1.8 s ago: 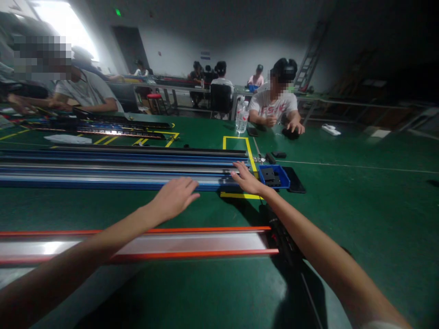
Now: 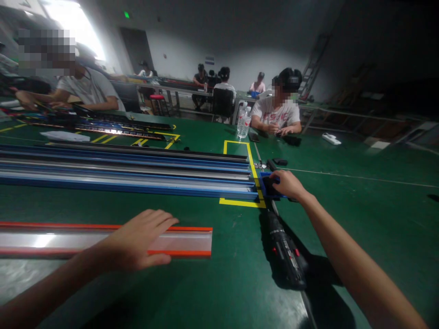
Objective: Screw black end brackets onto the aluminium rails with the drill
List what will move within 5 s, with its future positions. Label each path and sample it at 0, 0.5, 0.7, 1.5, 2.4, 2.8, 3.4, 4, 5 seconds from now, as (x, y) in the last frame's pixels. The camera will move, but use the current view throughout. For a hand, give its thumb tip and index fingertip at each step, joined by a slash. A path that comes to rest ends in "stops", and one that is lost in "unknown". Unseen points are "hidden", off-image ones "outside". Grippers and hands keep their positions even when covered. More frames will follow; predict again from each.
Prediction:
orange-edged aluminium rail: (96, 239) (108, 242) (113, 241) (111, 241) (128, 242) (126, 241) (143, 243) (141, 242) (134, 242)
black end bracket: hidden hidden (274, 187) (238, 215) (237, 210) (232, 220) (226, 233) stops
left hand: (164, 255)/(177, 224) (213, 264)/(217, 228) (215, 262)/(215, 233) stops
right hand: (275, 185)/(269, 180) (271, 187)/(267, 188) (274, 181)/(271, 183) (236, 215)/(237, 214) (239, 206)/(241, 206) (232, 227)/(237, 221) (253, 190)/(253, 190) (272, 188)/(267, 187) (269, 186)/(269, 187)

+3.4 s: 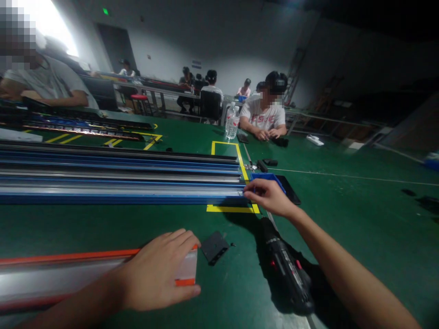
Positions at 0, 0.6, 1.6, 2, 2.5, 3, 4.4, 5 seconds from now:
orange-edged aluminium rail: (96, 277) (93, 277) (76, 280) (70, 279) (66, 279) (48, 280) (35, 281) (33, 282)
left hand: (199, 287)/(199, 251) (200, 288)/(200, 251) (198, 290)/(200, 250) (199, 290)/(200, 252) (198, 289)/(199, 252) (199, 291)/(197, 252) (194, 291)/(191, 253) (195, 289)/(189, 255)
right hand: (244, 194)/(244, 193) (264, 190)/(259, 189) (261, 188)/(261, 189) (261, 190)/(261, 191) (262, 184)/(263, 187) (233, 226)/(236, 226) (222, 263)/(224, 258) (229, 270)/(220, 251)

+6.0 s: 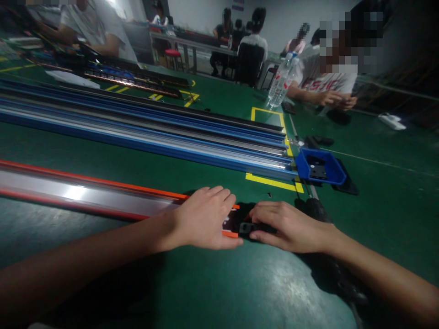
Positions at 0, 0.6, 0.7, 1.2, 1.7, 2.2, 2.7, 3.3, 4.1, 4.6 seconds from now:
orange-edged aluminium rail: (117, 200) (130, 195) (131, 195) (126, 197) (139, 200) (131, 201) (130, 200) stops
black end bracket: (241, 225) (240, 221) (239, 221) (243, 222) (268, 179) (253, 200) (249, 210) (248, 215) (243, 220) (243, 225)
left hand: (243, 240)/(228, 212) (242, 239)/(229, 215) (242, 238)/(229, 215) (242, 241)/(229, 214) (242, 242)/(228, 214) (242, 241)/(230, 211) (242, 241)/(241, 201) (241, 244)/(248, 207) (241, 243)/(242, 210) (242, 244)/(246, 213)
right hand: (252, 238)/(252, 231) (247, 233)/(250, 232) (246, 232)/(248, 231) (252, 233)/(253, 232) (271, 185)/(277, 189) (263, 211)/(268, 213) (258, 227)/(259, 229) (262, 225)/(259, 229) (261, 231)/(260, 229) (260, 230)/(258, 235)

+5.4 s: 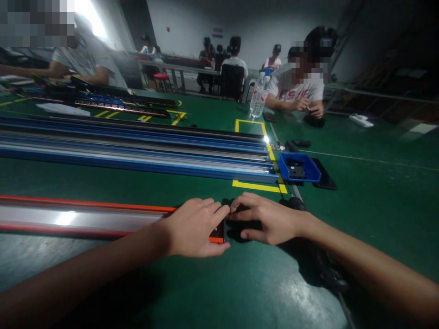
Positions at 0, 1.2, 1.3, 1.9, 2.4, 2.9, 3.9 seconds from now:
orange-edged aluminium rail: (110, 220) (82, 221) stops
black end bracket: (222, 229) (213, 233) stops
black cordless drill: (321, 258) (316, 243) (315, 244) (306, 261) (347, 225) (291, 209) (291, 216)
left hand: (229, 244)/(223, 222) (266, 221)/(264, 219) (261, 218)/(259, 220) (222, 234)/(231, 242) (222, 235)/(221, 238) (227, 218)/(226, 222) (206, 175)/(202, 179)
right hand: (244, 238)/(228, 222) (349, 270)/(322, 235) (353, 266)/(322, 235) (343, 278)/(318, 242) (339, 290)/(295, 227) (294, 222)/(274, 225) (290, 234)/(274, 239)

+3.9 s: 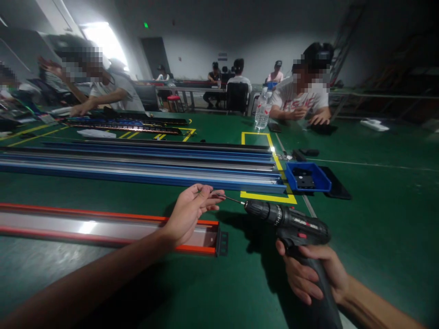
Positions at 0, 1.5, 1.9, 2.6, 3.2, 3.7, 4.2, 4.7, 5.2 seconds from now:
orange-edged aluminium rail: (110, 229) (110, 229) (110, 229) (109, 230) (119, 212) (117, 210) (109, 213) (104, 212) (111, 211)
black end bracket: (222, 242) (222, 242) (222, 242) (223, 244) (217, 220) stops
black cordless drill: (298, 227) (300, 226) (303, 228) (312, 219) (311, 216) (310, 221) (307, 221) (307, 217) (308, 229)
small black screw: (213, 194) (211, 195) (215, 196) (237, 179) (235, 179) (228, 191) (229, 189) (223, 200) (221, 223)
left hand: (214, 187)/(211, 192) (224, 198)/(216, 196) (228, 213)/(225, 188) (227, 272)/(231, 228) (218, 231)/(222, 217) (218, 231)/(222, 207) (218, 233)/(214, 210) (213, 231)/(219, 207) (211, 232)/(220, 199)
right hand: (299, 246)/(283, 251) (304, 253)/(286, 254) (308, 255)/(289, 253) (314, 242)/(297, 240) (311, 239)/(296, 238) (317, 252)/(295, 247) (314, 254)/(291, 245) (315, 252)/(294, 243) (322, 268)/(296, 260)

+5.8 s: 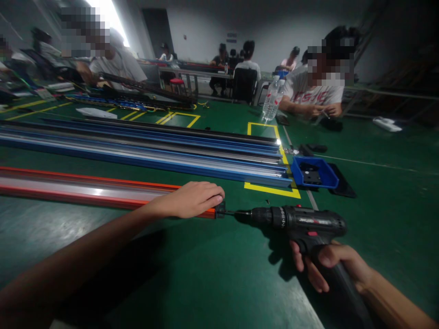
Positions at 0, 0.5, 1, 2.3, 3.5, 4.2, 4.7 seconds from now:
orange-edged aluminium rail: (110, 193) (113, 193) (120, 193) (131, 193) (132, 195) (141, 194) (127, 194)
right hand: (322, 261)/(296, 251) (320, 262)/(295, 253) (318, 260)/(292, 251) (307, 248)/(298, 254) (305, 245)/(292, 250) (304, 244)/(277, 237) (305, 244)/(288, 251)

